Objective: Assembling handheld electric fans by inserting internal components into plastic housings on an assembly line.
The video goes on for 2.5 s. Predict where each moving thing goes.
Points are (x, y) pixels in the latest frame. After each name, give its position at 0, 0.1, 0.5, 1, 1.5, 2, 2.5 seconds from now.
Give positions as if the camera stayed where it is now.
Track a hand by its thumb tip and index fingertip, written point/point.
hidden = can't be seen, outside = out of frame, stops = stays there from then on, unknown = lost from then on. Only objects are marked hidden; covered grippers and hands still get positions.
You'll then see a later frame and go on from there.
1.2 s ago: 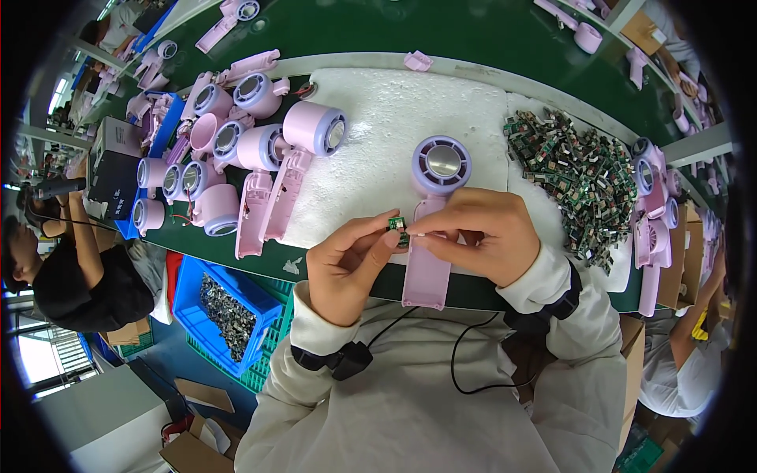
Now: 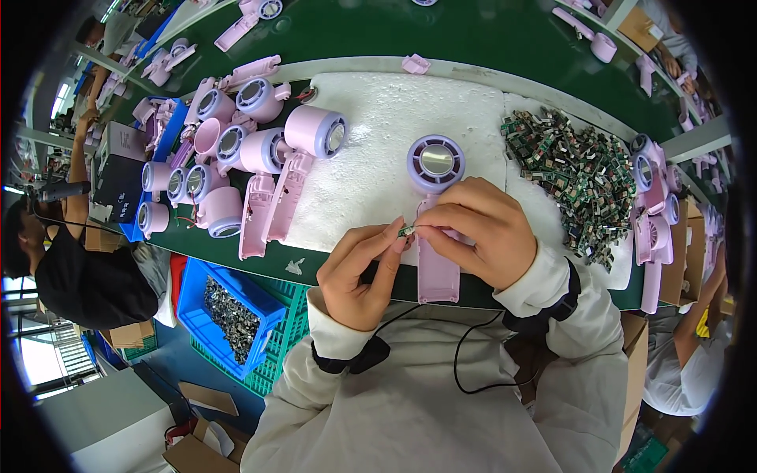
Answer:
pink handheld fan housing with purple head: (436, 203) (436, 205) (432, 207) (507, 137) (593, 32) (584, 30) (575, 28)
small green circuit board: (406, 232) (407, 233) (412, 231) (460, 106) hidden hidden hidden
left hand: (396, 246)/(398, 220) (396, 247)/(399, 222) (403, 249)/(403, 224) (411, 163)/(401, 118) (498, 138)/(497, 114) (499, 128)/(494, 120) (467, 158)/(465, 137)
right hand: (432, 233)/(429, 221) (430, 237)/(428, 225) (427, 244)/(425, 230) (478, 117)/(468, 116) (569, 33)/(557, 32) (496, 20)/(499, 22) (481, 15)/outside

